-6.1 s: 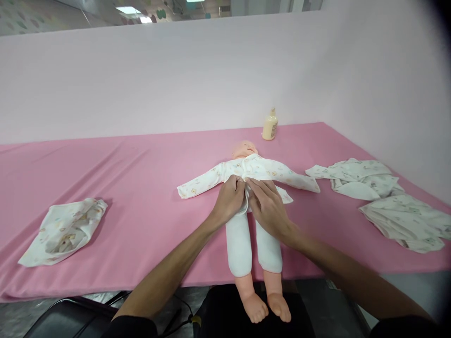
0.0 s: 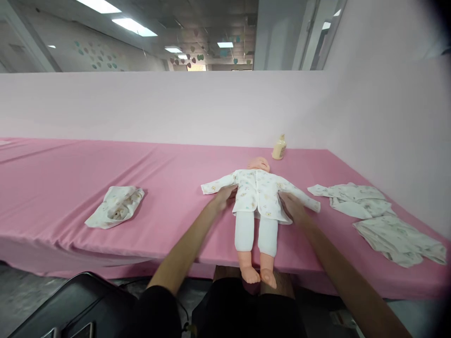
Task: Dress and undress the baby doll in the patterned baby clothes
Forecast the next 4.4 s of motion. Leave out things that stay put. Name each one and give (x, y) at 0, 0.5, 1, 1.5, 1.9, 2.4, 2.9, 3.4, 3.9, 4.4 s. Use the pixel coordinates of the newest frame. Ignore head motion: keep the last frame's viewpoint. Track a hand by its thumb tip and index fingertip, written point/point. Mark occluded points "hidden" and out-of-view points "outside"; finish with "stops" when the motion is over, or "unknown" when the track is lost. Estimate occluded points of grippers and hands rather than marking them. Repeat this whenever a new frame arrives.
patterned baby pants: (117, 207) (113, 207) (163, 246) hidden hidden hidden outside hidden hidden hidden
left hand: (234, 187)/(236, 189) (135, 205)/(132, 206) (138, 245)/(149, 236) outside/(261, 329) (235, 326)/(239, 309) (249, 320)/(253, 298) (231, 300)/(227, 270) (265, 337)/(264, 321) outside outside
right hand: (280, 193)/(276, 195) (300, 271)/(295, 256) outside/(294, 299) outside outside (349, 337)/(329, 293) (354, 326)/(346, 332) (399, 329)/outside outside outside

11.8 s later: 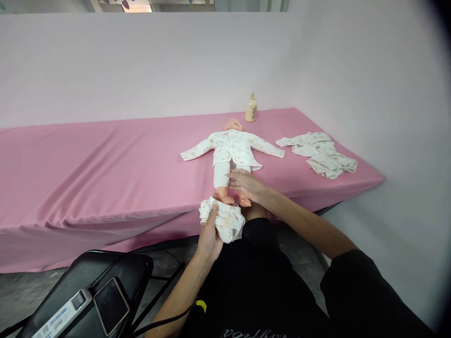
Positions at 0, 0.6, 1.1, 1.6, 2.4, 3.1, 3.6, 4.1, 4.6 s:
patterned baby pants: (224, 221) (227, 208) (229, 208) (227, 210) (224, 198) (221, 199) (220, 193) (230, 198) (223, 195)
left hand: (216, 204)/(218, 196) (213, 188)/(219, 179) (214, 188)/(219, 180) (210, 186)/(215, 181) (204, 185)/(217, 176) (204, 187)/(212, 177) (210, 210)/(214, 201) (240, 181)/(238, 165) (239, 180)/(234, 176)

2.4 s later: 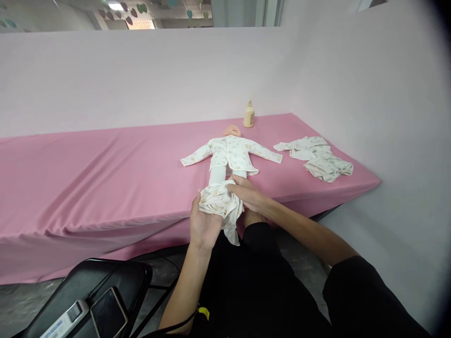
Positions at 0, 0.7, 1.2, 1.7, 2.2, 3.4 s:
patterned baby pants: (223, 204) (219, 204) (218, 199) (228, 203) (222, 201) (227, 192)
left hand: (202, 191)/(216, 182) (203, 193)/(211, 182) (209, 216)/(212, 206) (237, 186)/(235, 170) (237, 186)/(233, 181) unknown
right hand: (227, 191)/(228, 188) (227, 192)/(221, 188) (228, 176)/(225, 173) (256, 209)/(256, 207) (240, 221)/(241, 226) (260, 207)/(261, 210)

